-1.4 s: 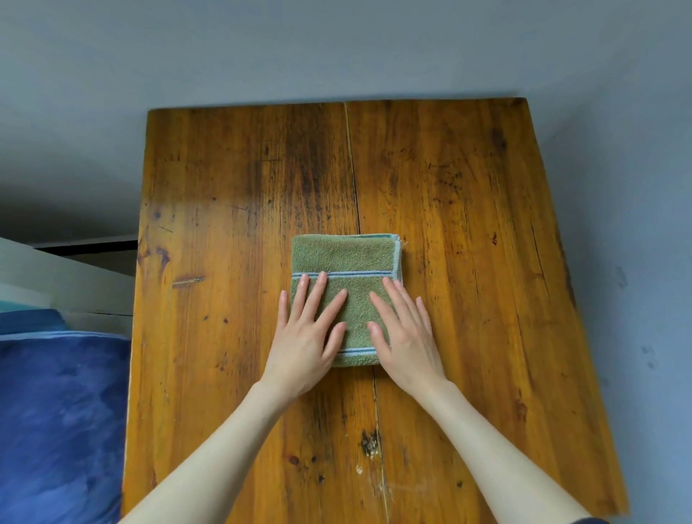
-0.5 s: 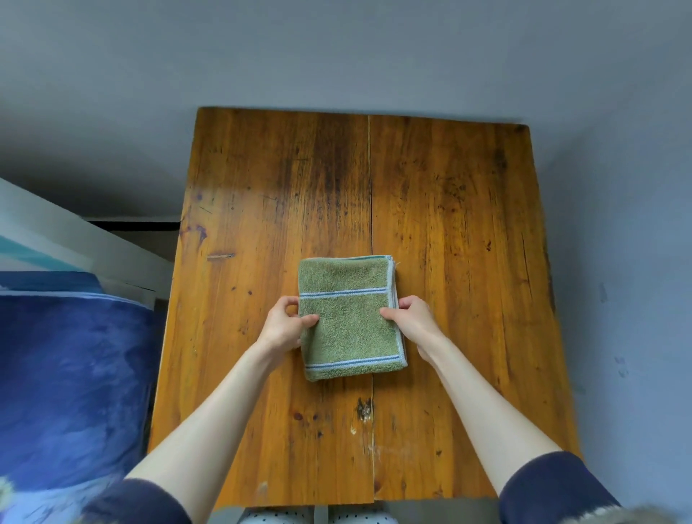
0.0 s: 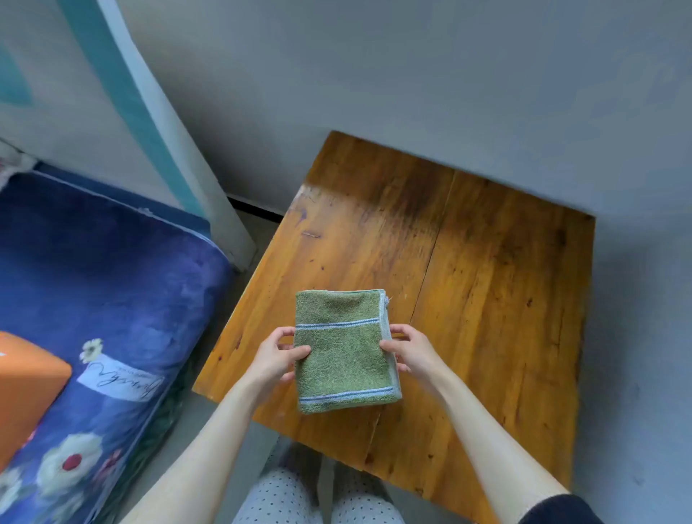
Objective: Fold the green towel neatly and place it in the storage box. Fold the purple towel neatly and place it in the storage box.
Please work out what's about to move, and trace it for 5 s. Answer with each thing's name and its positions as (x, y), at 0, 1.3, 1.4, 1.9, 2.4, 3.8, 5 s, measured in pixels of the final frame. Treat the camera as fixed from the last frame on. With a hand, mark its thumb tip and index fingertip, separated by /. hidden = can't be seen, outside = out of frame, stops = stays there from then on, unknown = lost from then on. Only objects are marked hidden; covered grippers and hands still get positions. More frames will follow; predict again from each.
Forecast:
green striped towel: (344, 350) outside outside outside outside outside hidden
left hand: (310, 350)/(305, 335) outside outside outside outside outside outside
right hand: (379, 344)/(380, 331) outside outside outside outside outside unknown

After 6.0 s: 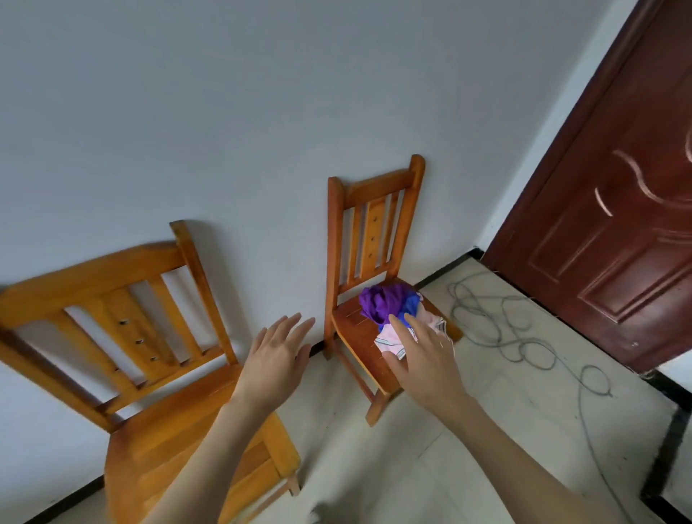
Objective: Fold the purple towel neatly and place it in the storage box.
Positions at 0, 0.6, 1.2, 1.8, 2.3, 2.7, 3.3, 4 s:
purple towel: (383, 301) (383, 301) (383, 301) (383, 296) (404, 239) (417, 183) (375, 220) outside
left hand: (310, 341)/(313, 313) (380, 294)/(381, 282) (383, 319)/(380, 308) (383, 313)/(377, 310) (398, 211)/(398, 210) (414, 143)/(413, 147) (350, 190)/(356, 189) unknown
right hand: (383, 348)/(391, 313) (421, 294)/(423, 276) (399, 300)/(391, 290) (403, 306)/(398, 299) (420, 196)/(418, 198) (435, 124)/(433, 124) (379, 111)/(376, 111) unknown

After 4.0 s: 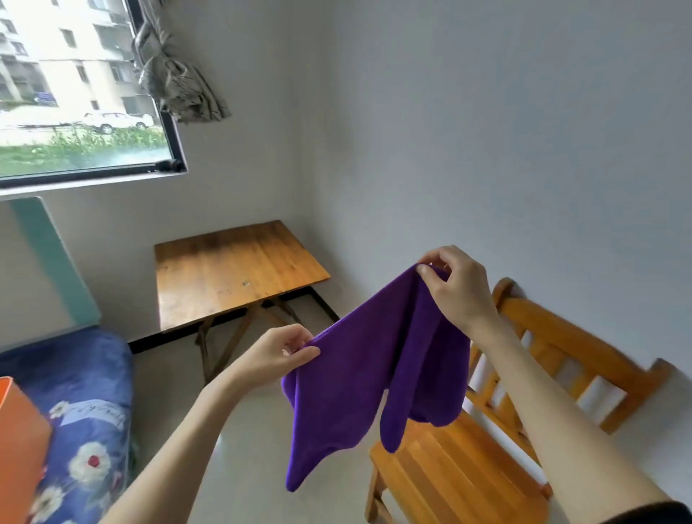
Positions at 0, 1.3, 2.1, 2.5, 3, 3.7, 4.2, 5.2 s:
purple towel: (376, 362) (241, 258) (238, 254) (238, 248) (236, 259) (219, 251) (224, 257) (226, 263)
left hand: (322, 351)/(316, 355) (194, 242)/(189, 246) (197, 237)/(198, 239) (195, 231)/(197, 232) (178, 271)/(177, 272) (157, 263)/(156, 263) (166, 266)/(165, 272) (159, 294)/(157, 295)
right hand: (422, 264)/(418, 264) (275, 217)/(283, 220) (263, 219)/(264, 221) (261, 216)/(262, 217) (226, 258)/(229, 253) (214, 276)/(221, 261) (214, 276)/(221, 261) (205, 275)/(209, 263)

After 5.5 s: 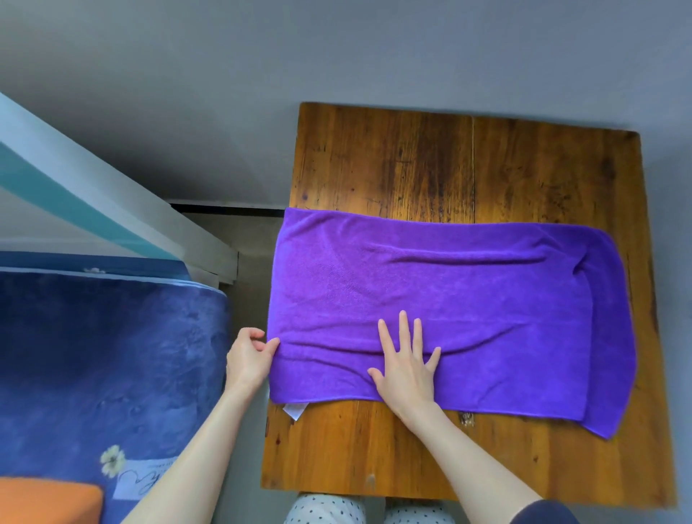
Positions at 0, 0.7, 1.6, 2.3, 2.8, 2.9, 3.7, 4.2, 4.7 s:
purple towel: (449, 316) (450, 320) (450, 320) (468, 331) (448, 325) (448, 324) (465, 319) (463, 321) (462, 337)
left hand: (275, 337)/(265, 334) (340, 381)/(321, 339) (502, 389)/(504, 342) (515, 390)/(522, 347) (583, 384)/(568, 374) (583, 388)/(562, 370) (573, 390)/(575, 391) (542, 384)/(555, 386) (499, 402)/(492, 399)
right hand: (369, 364)/(383, 315) (423, 403)/(440, 357) (620, 410)/(623, 405) (683, 402)/(687, 405) (633, 378)/(617, 375) (659, 364)/(639, 362) (646, 295)/(645, 295) (668, 262)/(670, 264) (616, 207)/(607, 209)

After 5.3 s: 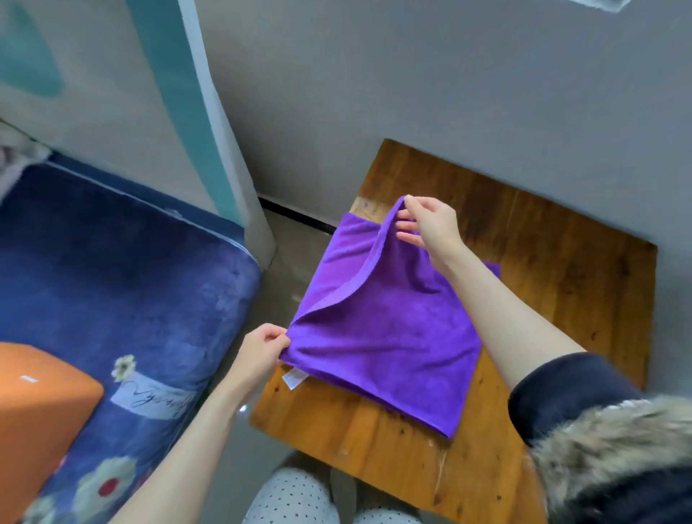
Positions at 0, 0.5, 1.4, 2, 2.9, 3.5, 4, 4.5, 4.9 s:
purple towel: (384, 324) (389, 314) (449, 384) (450, 390) (449, 391) (459, 395) (533, 324) outside (601, 323)
left hand: (285, 344)/(293, 341) (331, 354)/(331, 331) (407, 364)/(403, 361) (390, 291)/(384, 283) (382, 293)/(376, 296) (384, 295)/(382, 296) (450, 227)/(448, 225) (481, 115)/(485, 112) (457, 91)/(491, 77)
right hand: (406, 200)/(402, 204) (430, 325)/(441, 302) (477, 436)/(483, 455) (529, 306)/(530, 301) (526, 303)/(527, 297) (557, 315)/(561, 313) outside outside outside

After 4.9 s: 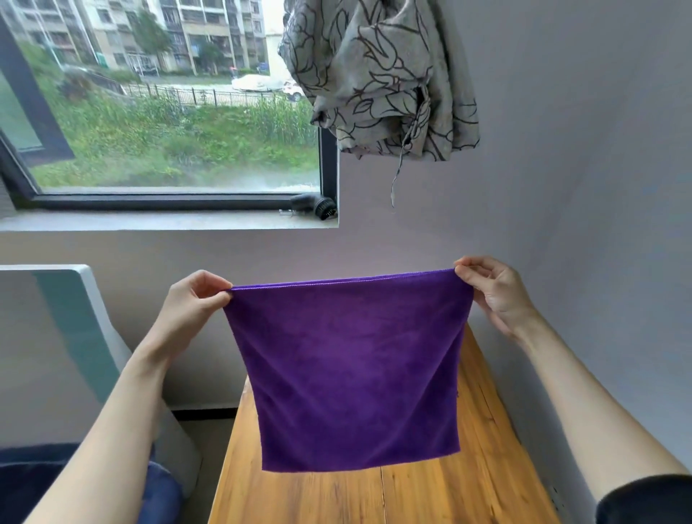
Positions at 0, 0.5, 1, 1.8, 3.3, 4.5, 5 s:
purple towel: (355, 370) (346, 346) (344, 359) (354, 346) (361, 440) (358, 449) (358, 449)
left hand: (228, 296)/(232, 289) (230, 311)/(244, 309) (235, 302)/(244, 294) (259, 356)/(270, 353) (288, 406)/(294, 403) (329, 435)/(323, 413) (303, 455)/(298, 439)
right hand: (455, 269)/(455, 264) (440, 292)/(440, 294) (447, 285)/(441, 290) (447, 334)/(443, 333) (428, 399)/(426, 402) (401, 431)/(408, 410) (365, 449)/(369, 424)

